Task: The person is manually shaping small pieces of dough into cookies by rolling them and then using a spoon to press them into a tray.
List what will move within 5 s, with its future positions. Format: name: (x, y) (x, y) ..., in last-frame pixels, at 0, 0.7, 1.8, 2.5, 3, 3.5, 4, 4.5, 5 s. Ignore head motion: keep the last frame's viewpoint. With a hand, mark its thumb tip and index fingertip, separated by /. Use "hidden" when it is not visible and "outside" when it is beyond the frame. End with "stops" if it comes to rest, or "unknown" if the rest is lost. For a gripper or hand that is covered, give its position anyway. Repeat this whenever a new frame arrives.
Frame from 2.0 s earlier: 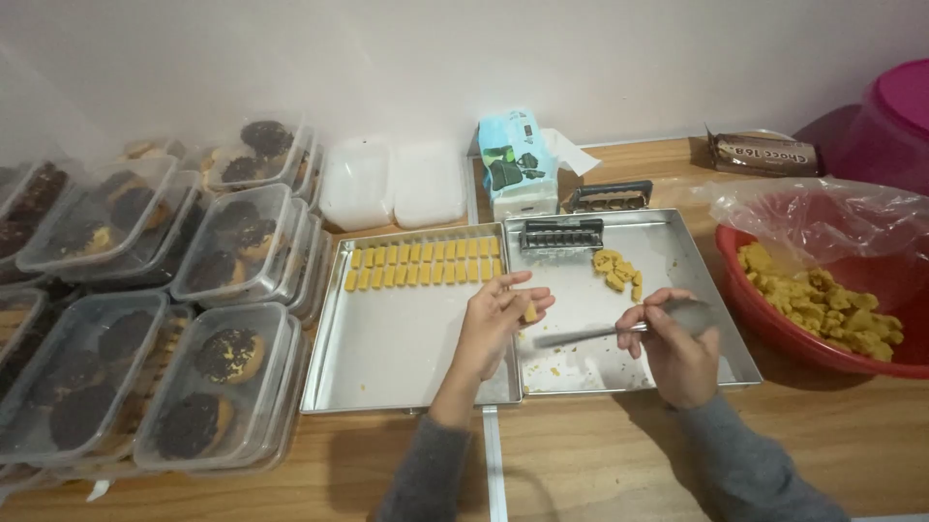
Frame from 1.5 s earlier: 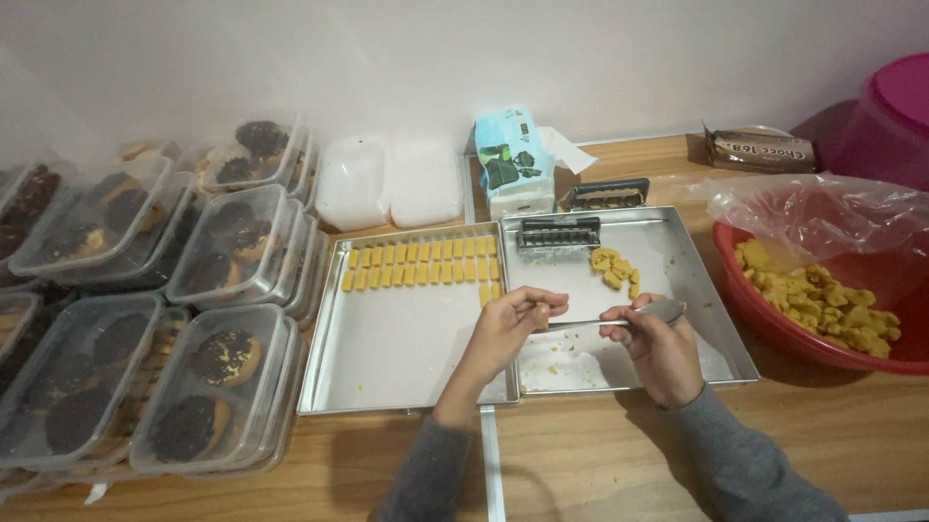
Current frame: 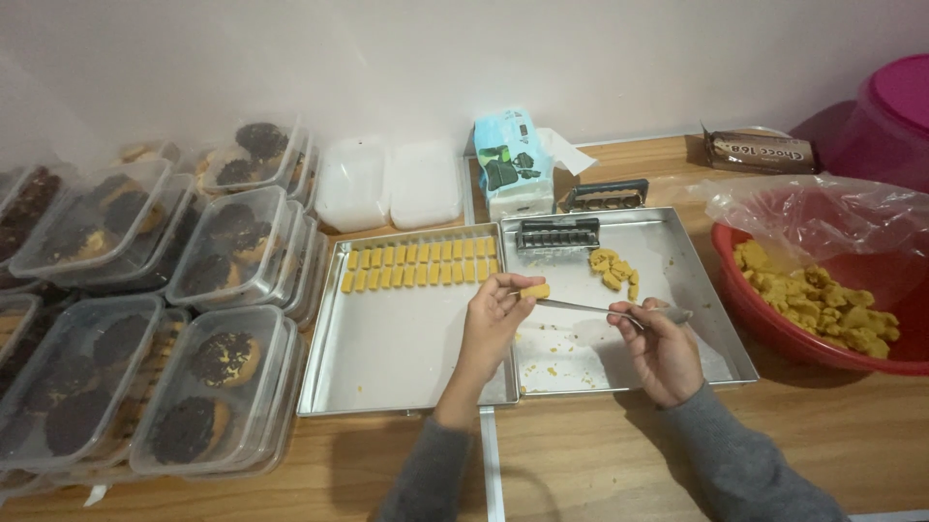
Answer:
small yellow dough stick: (534, 291) (546, 309) (551, 314) (544, 317) (550, 322) (538, 311) (469, 301) stops
left hand: (534, 299)/(528, 283) (549, 309)/(549, 297) (552, 318)/(557, 303) (552, 328)/(536, 272) (552, 333)/(531, 269) (539, 322)/(527, 272) (464, 297)/(442, 277) (463, 309)/(460, 291) (449, 296)/(450, 287)
right hand: (638, 310)/(646, 309) (644, 309)/(654, 308) (637, 313)/(646, 318) (654, 302)/(668, 302) (645, 304)/(659, 302) (655, 302)/(670, 299) (653, 304)/(665, 303) stops

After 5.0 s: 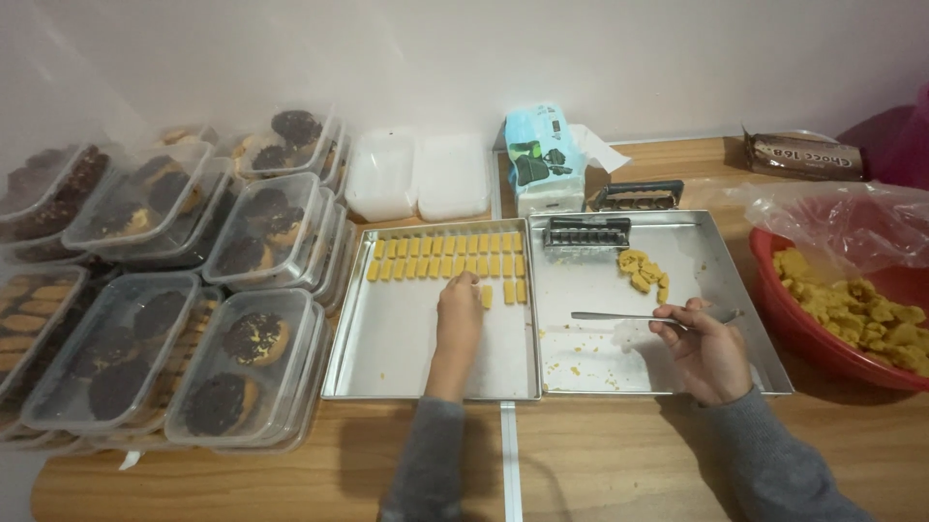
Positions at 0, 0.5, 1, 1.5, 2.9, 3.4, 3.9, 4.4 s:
metal spoon: (655, 318) (655, 318) (655, 318) (655, 319) (704, 309) (699, 304) stops
left hand: (472, 292)/(473, 282) (487, 303)/(489, 286) (488, 307)/(491, 281) (490, 305)/(494, 283) (569, 325)/(582, 309) outside outside outside
right hand: (681, 312)/(692, 313) (682, 312)/(694, 311) (683, 314)/(692, 311) (683, 313)/(691, 312) (709, 334)/(690, 313) (711, 345)/(681, 326) (696, 304)/(683, 285) (719, 235)/(702, 201)

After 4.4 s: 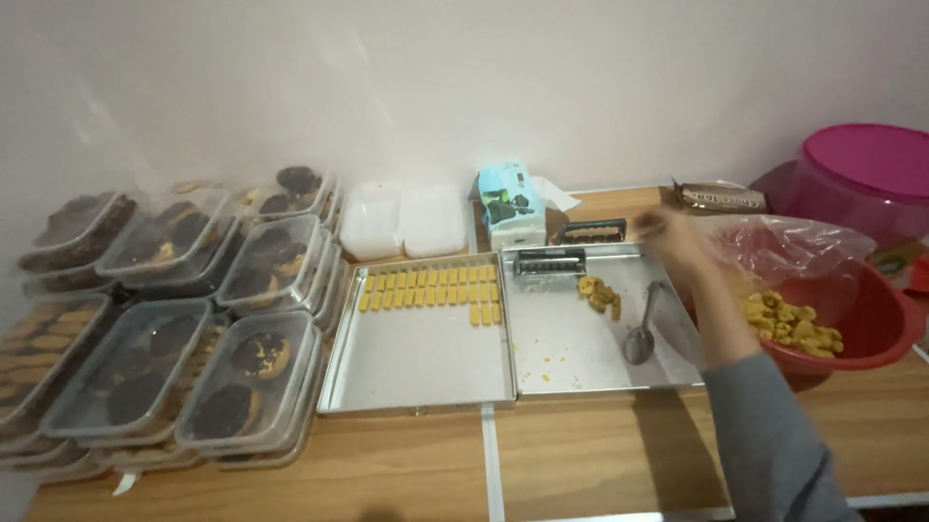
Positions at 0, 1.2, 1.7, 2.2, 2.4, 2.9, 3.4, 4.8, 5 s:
left hand: outside (531, 369)/(536, 349) (533, 364)/(535, 351) (530, 364)/(533, 352) (535, 360)/(533, 350) (541, 360)/(532, 349) (540, 362)/(530, 347) stops
right hand: (649, 249)/(634, 224) (568, 300)/(585, 268) (568, 294)/(586, 279) (574, 289)/(585, 283) (595, 294)/(580, 288) (600, 301)/(580, 295) (596, 290)/(587, 289) (610, 301)/(605, 309) (605, 301)/(599, 297)

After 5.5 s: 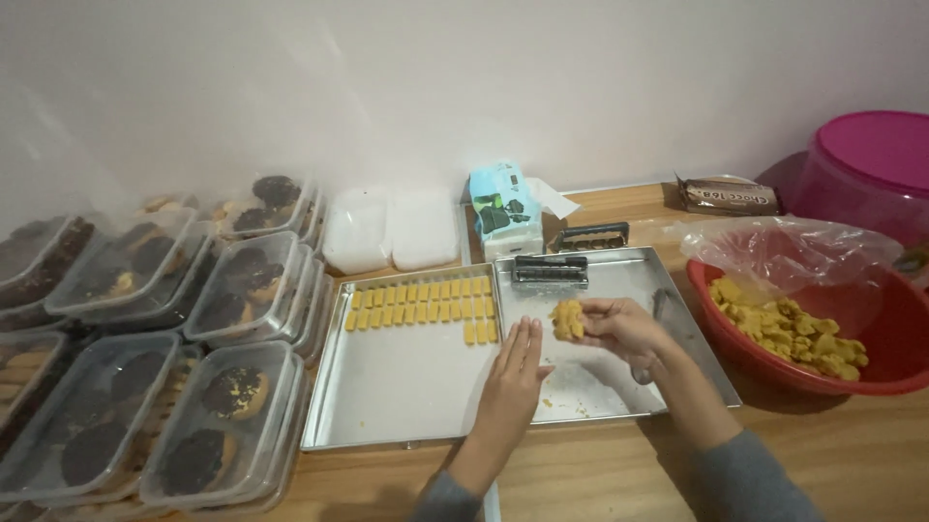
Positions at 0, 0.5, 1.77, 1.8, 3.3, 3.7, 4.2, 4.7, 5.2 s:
lump of yellow dough scraps: (568, 320) (564, 336) (560, 347) (559, 347) (552, 339) (552, 341) (552, 346) (548, 349) (541, 346)
left hand: (554, 368)/(539, 327) (571, 361)/(552, 311) (552, 354)/(555, 321) (551, 353)/(556, 320) (551, 352)/(537, 317) (546, 338)/(543, 321) (544, 336)/(553, 337) (546, 330)/(557, 336) (559, 343)/(555, 338)
right hand: (582, 329)/(565, 310) (570, 347)/(553, 325) (558, 343)/(549, 331) (558, 343)/(549, 331) (546, 361)/(542, 316) (553, 354)/(542, 313) (554, 351)/(541, 324) (551, 351)/(538, 330) (551, 352)/(538, 332)

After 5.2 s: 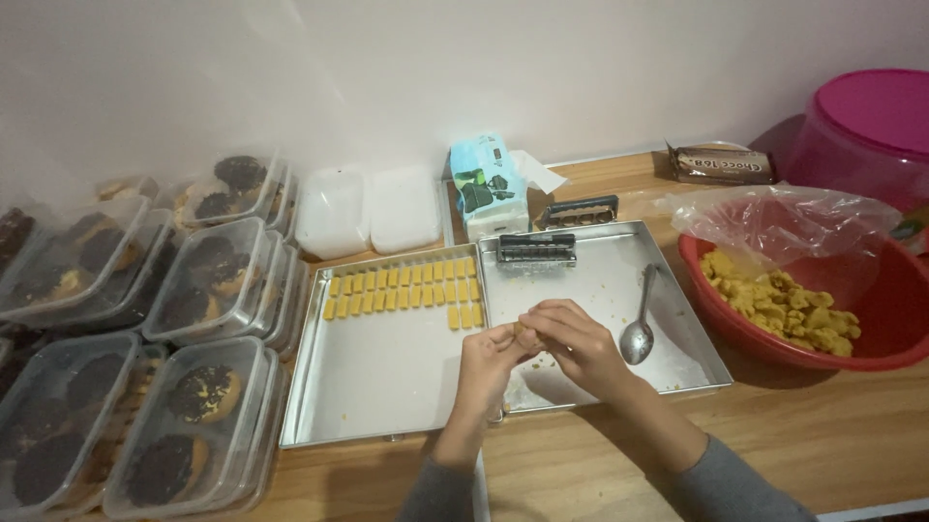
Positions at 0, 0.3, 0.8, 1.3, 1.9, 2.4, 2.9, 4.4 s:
left hand: (541, 327)/(537, 322) (523, 316)/(539, 317) (542, 337)/(530, 322) (534, 317)/(540, 308) (533, 336)/(494, 291) (538, 328)/(529, 302) (524, 322)/(520, 305) (528, 337)/(494, 287)
right hand: (532, 338)/(518, 319) (536, 332)/(522, 315) (528, 335)/(515, 306) (532, 343)/(518, 314) (537, 345)/(524, 305) (536, 336)/(520, 310) (543, 328)/(541, 273) (531, 345)/(536, 287)

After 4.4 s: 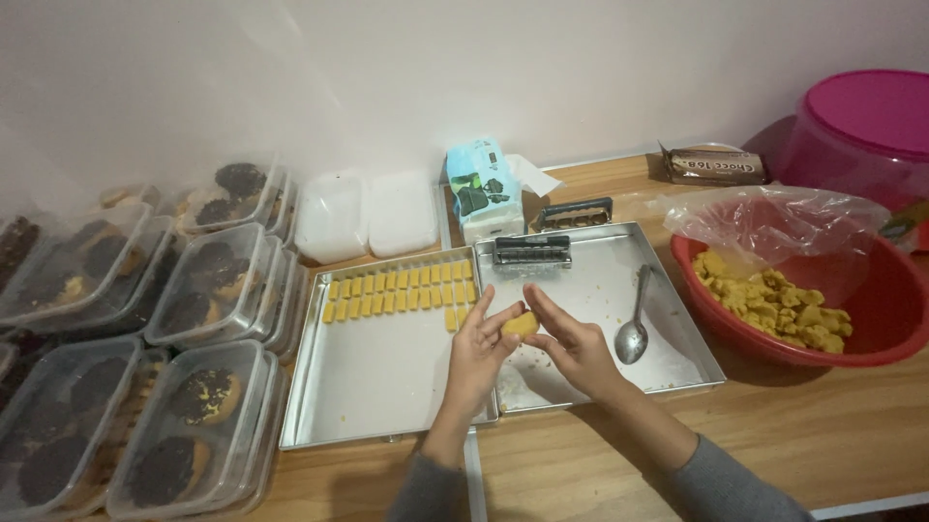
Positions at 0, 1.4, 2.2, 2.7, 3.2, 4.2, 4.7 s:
lump of yellow dough scraps: (520, 326) (524, 329) (525, 332) (530, 332) (539, 322) (549, 313) (549, 313)
left hand: (523, 338)/(490, 289) (531, 342)/(494, 285) (525, 334)/(510, 302) (532, 333)/(514, 298) (520, 328)/(504, 291) (544, 406)/(555, 406) (547, 402)/(557, 407)
right hand: (526, 345)/(530, 288) (531, 345)/(524, 301) (533, 339)/(525, 301) (529, 347)/(522, 301) (546, 332)/(533, 300) (643, 318)/(615, 312) (638, 317)/(609, 308)

